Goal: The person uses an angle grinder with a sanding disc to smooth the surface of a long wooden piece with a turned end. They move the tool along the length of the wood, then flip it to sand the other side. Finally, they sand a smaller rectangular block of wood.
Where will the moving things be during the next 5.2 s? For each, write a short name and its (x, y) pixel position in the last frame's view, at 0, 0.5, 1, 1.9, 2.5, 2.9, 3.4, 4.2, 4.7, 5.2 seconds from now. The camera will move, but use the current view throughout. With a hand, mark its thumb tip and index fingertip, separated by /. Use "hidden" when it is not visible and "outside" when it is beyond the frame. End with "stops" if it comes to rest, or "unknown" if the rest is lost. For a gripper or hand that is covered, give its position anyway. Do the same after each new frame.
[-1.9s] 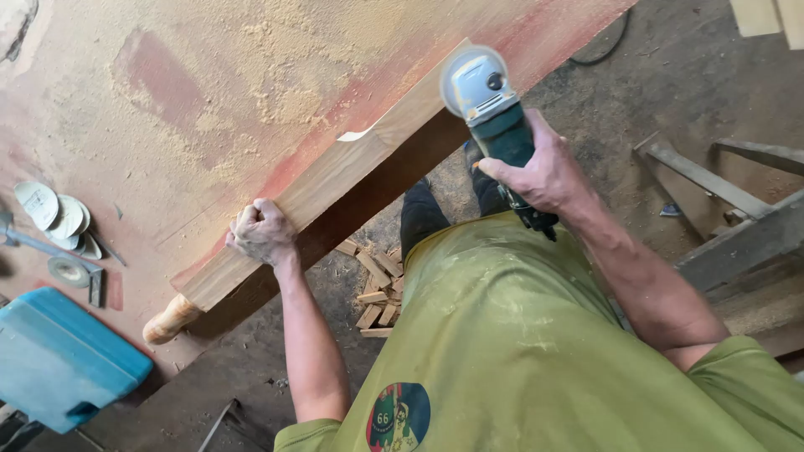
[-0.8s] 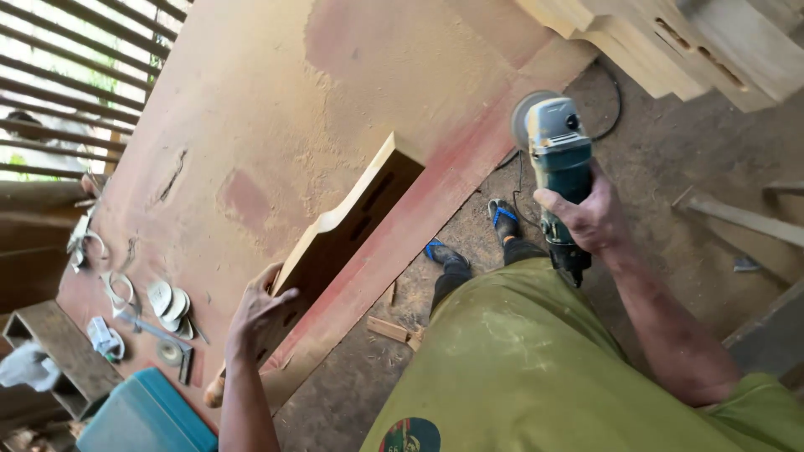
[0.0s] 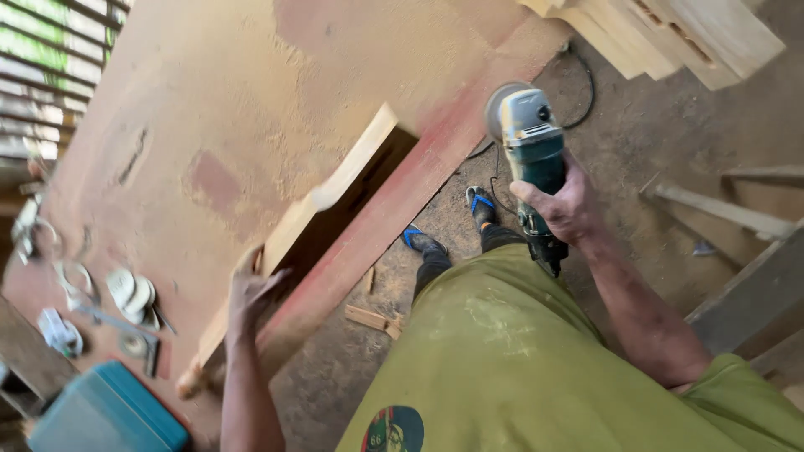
teal angle grinder with sanding disc: (534, 166) (462, 186) (357, 240) (371, 211) (398, 185) (395, 193) (400, 193) (364, 217) (341, 247) (316, 273)
long wooden leg with turned end: (314, 230) (351, 217) stops
left hand: (290, 269)/(271, 244) (369, 226)/(323, 196) (369, 242)/(375, 237) (380, 213)/(387, 217) (409, 188)/(412, 193) (404, 194)/(409, 200) (406, 195)/(410, 200) (373, 219)/(381, 222) (347, 248)/(359, 249) (319, 276)/(334, 274)
right hand: (510, 186)/(533, 161) (441, 214)/(454, 183) (341, 264)/(352, 237) (364, 230)/(370, 205) (390, 201)/(397, 179) (387, 213)/(394, 189) (392, 212)/(400, 189) (358, 234)/(366, 212) (334, 264)/(343, 242) (312, 292)/(318, 267)

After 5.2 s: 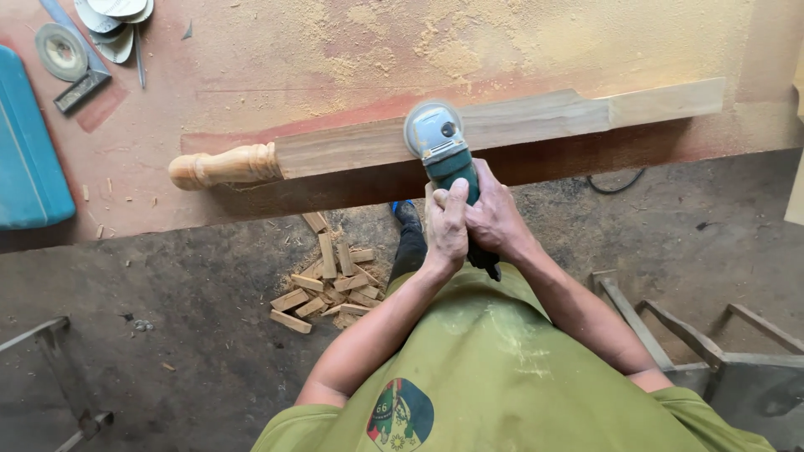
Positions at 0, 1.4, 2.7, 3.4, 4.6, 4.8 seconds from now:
teal angle grinder with sanding disc: (450, 172) (579, 156) (517, 182) (424, 201) (457, 191) (477, 190)
left hand: (460, 179)/(454, 184) (592, 166)/(570, 170) (526, 191)/(512, 193) (433, 208)/(428, 204) (468, 198)/(459, 197) (486, 198)/(476, 196)
right hand: (442, 190)/(452, 166) (574, 172)/(580, 152) (511, 197)/(521, 177) (412, 216)/(427, 193) (446, 213)/(461, 189) (462, 208)/(479, 189)

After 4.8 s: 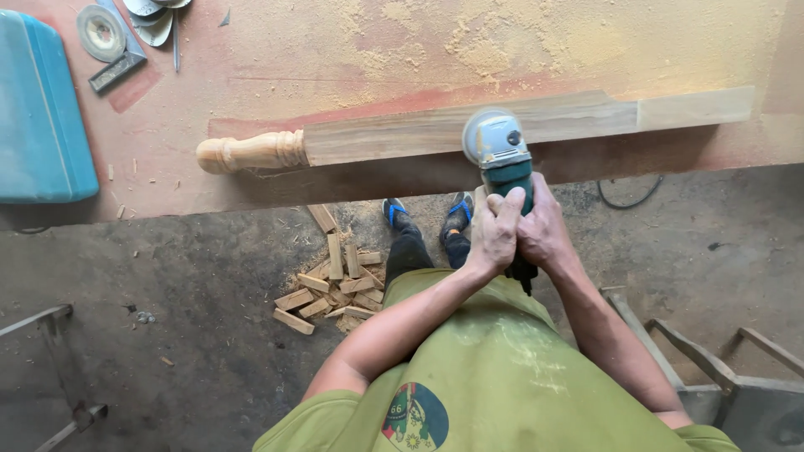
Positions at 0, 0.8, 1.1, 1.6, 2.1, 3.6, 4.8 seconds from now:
teal angle grinder with sanding disc: (505, 182) (381, 189) (330, 197) (317, 204) (356, 202) (310, 185) (373, 170)
left hand: (516, 188)/(502, 189) (381, 193)/(384, 196) (325, 200)/(344, 212) (315, 208)/(334, 214) (357, 210)/(361, 207) (311, 188)/(321, 191) (378, 173)/(380, 181)
right hand: (490, 199)/(507, 182) (365, 205)/(390, 189) (316, 215)/(342, 195) (307, 225)/(330, 203) (343, 222)/(367, 205) (296, 204)/(323, 187) (361, 185)/(381, 167)

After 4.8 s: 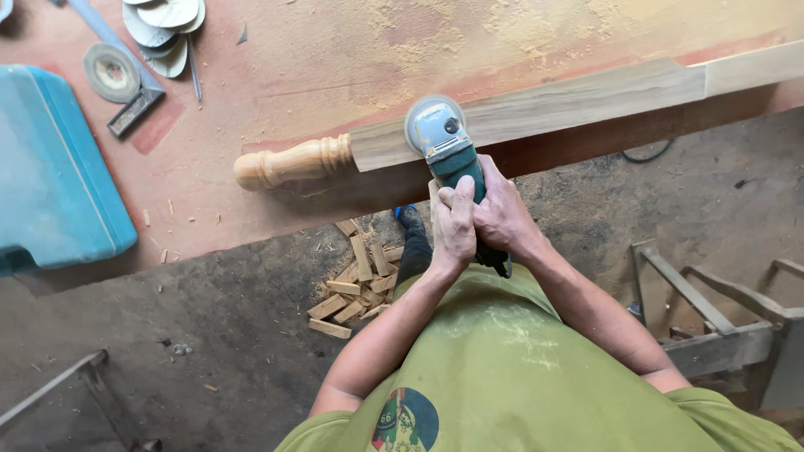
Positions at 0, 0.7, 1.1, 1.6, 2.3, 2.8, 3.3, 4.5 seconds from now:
teal angle grinder with sanding disc: (454, 169) (509, 156) (541, 149) (583, 144) (511, 178) (439, 194) (385, 208) (498, 190)
left hand: (464, 173)/(458, 180) (523, 163)/(509, 170) (555, 159)/(537, 165) (598, 155)/(574, 160) (522, 187)/(504, 189) (448, 201)/(442, 202) (397, 214)/(398, 212) (511, 198)/(497, 193)
right hand: (448, 188)/(458, 165) (503, 173)/(511, 154) (536, 168)/(544, 148) (573, 163)/(582, 142) (499, 196)/(513, 175) (431, 213)/(443, 190) (378, 231)/(391, 203) (488, 210)/(505, 198)

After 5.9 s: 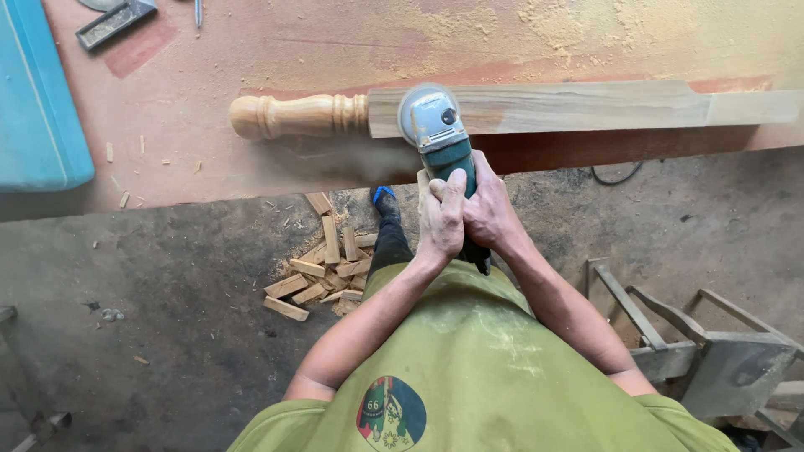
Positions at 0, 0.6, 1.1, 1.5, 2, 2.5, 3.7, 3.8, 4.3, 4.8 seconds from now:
teal angle grinder with sanding disc: (446, 161) (488, 161) (518, 161) (548, 160) (587, 159) (639, 156) outside outside (777, 205) (586, 167)
long wooden leg with turned end: (518, 109) (518, 109) (518, 109) (518, 109) (518, 109) (518, 109) (512, 132) (513, 131) (503, 116) (510, 117)
left hand: (459, 168)/(448, 169) (499, 172)/(484, 174) (530, 173)/(512, 176) (561, 172)/(541, 175) (601, 172)/(577, 176) (653, 169)/(622, 172) (495, 149)/(526, 131) (504, 149)/(527, 130) (516, 138)/(523, 112) (600, 179)/(570, 174)
right hand: (436, 180)/(450, 160) (478, 182)/(490, 161) (509, 181)/(519, 160) (537, 179)/(548, 162) (578, 174)/(586, 159) (634, 170)/(637, 154) outside outside (754, 205)/(758, 192) (586, 177)/(585, 161)

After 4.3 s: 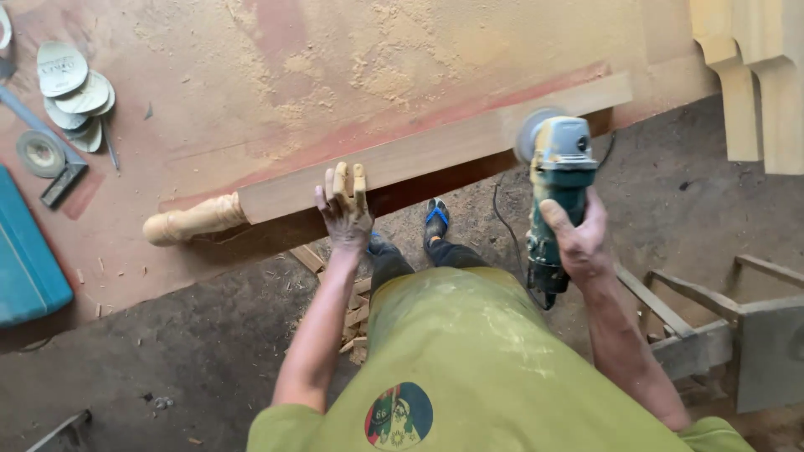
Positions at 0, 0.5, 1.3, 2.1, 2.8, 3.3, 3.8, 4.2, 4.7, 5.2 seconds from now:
teal angle grinder with sanding disc: (558, 196) (405, 204) (454, 186) (487, 168) (502, 178) (502, 186) (469, 197) (422, 204) (387, 219) (349, 227)
left hand: (362, 190)/(356, 168) (416, 211)/(413, 208) (465, 190)/(457, 196) (499, 168)/(490, 181) (515, 182)/(505, 190) (514, 192)/(500, 205) (481, 199)/(471, 211) (440, 209)/(422, 205) (398, 220)/(396, 218) (359, 227)/(362, 231)
right hand: (534, 202)/(544, 187) (388, 217)/(405, 198) (446, 202)/(455, 181) (481, 183)/(489, 168) (498, 193)/(502, 176) (500, 199)/(504, 188) (465, 208)/(471, 192) (417, 220)/(426, 203) (382, 233)/(393, 214) (341, 246)/(354, 222)

